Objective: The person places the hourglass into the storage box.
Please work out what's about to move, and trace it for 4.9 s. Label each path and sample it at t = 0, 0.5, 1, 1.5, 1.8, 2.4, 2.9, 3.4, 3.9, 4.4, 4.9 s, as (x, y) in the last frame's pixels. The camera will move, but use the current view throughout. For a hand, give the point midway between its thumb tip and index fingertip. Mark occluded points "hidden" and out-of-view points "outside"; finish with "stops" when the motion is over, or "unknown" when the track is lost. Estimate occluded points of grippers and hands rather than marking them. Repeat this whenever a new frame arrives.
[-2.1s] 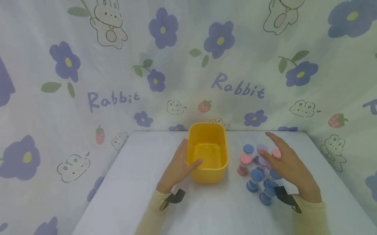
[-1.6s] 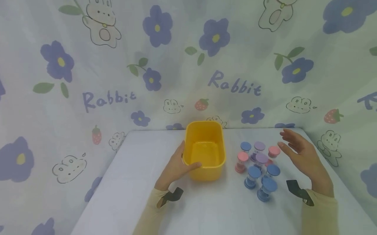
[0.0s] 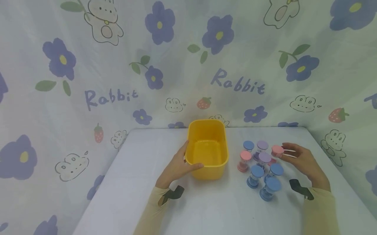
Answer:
pink hourglass: (274, 156) (275, 155) (275, 156) (276, 156) (278, 155) (279, 150) (278, 145) (272, 134) (254, 132) (237, 125) (222, 121)
right hand: (276, 150) (275, 152) (274, 151) (274, 151) (276, 150) (280, 144) (279, 140) (274, 128) (256, 124) (237, 117) (220, 114)

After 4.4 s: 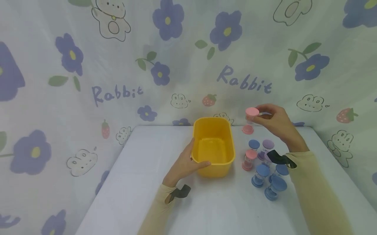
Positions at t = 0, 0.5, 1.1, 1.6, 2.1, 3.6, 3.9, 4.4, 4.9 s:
pink hourglass: (250, 121) (234, 118) (220, 119) (207, 123) (203, 129) (201, 139) stops
right hand: (246, 113) (229, 110) (214, 111) (202, 117) (197, 124) (192, 130) (192, 128) (195, 124) (214, 127)

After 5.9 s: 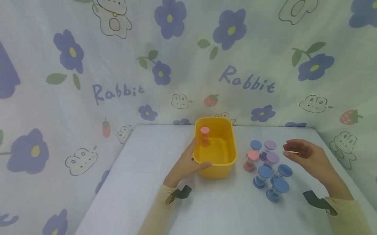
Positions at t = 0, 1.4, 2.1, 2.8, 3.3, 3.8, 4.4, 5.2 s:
blue hourglass: (282, 175) (280, 176) (280, 176) (291, 168) (292, 155) (279, 142) (253, 131) (226, 130)
right hand: (281, 150) (280, 174) (280, 174) (293, 164) (294, 150) (282, 135) (254, 125) (224, 122)

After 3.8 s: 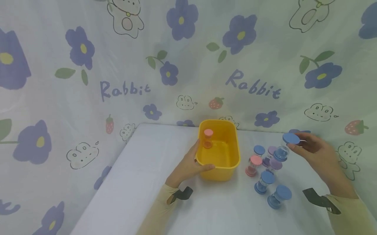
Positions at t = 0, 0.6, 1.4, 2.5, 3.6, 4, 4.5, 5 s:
blue hourglass: (286, 147) (261, 135) (233, 132) (215, 137) (213, 136) (210, 142) (208, 146) (207, 147)
right hand: (287, 141) (260, 129) (229, 125) (211, 132) (205, 131) (204, 138) (203, 142) (201, 144)

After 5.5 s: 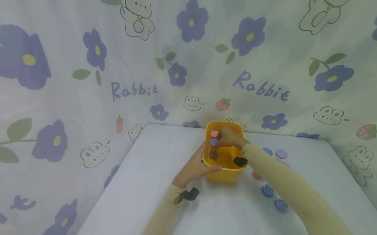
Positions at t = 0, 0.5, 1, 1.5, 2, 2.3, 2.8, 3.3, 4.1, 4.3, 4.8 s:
blue hourglass: (282, 205) (282, 205) (282, 205) (282, 205) (282, 205) (282, 205) (282, 205) (289, 198) (294, 196) (299, 191) (299, 175)
right hand: (208, 145) (213, 132) (245, 137) (277, 154) (289, 174) (292, 189) (290, 198) (287, 197) (295, 191) (299, 186) (298, 169)

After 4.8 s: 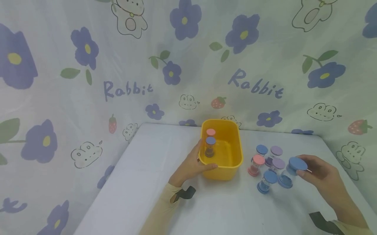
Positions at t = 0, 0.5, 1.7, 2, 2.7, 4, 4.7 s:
blue hourglass: (292, 172) (273, 154) (228, 145) (222, 145) (212, 150) (209, 155) (210, 155)
right hand: (292, 166) (275, 146) (224, 137) (217, 139) (208, 146) (204, 153) (204, 153)

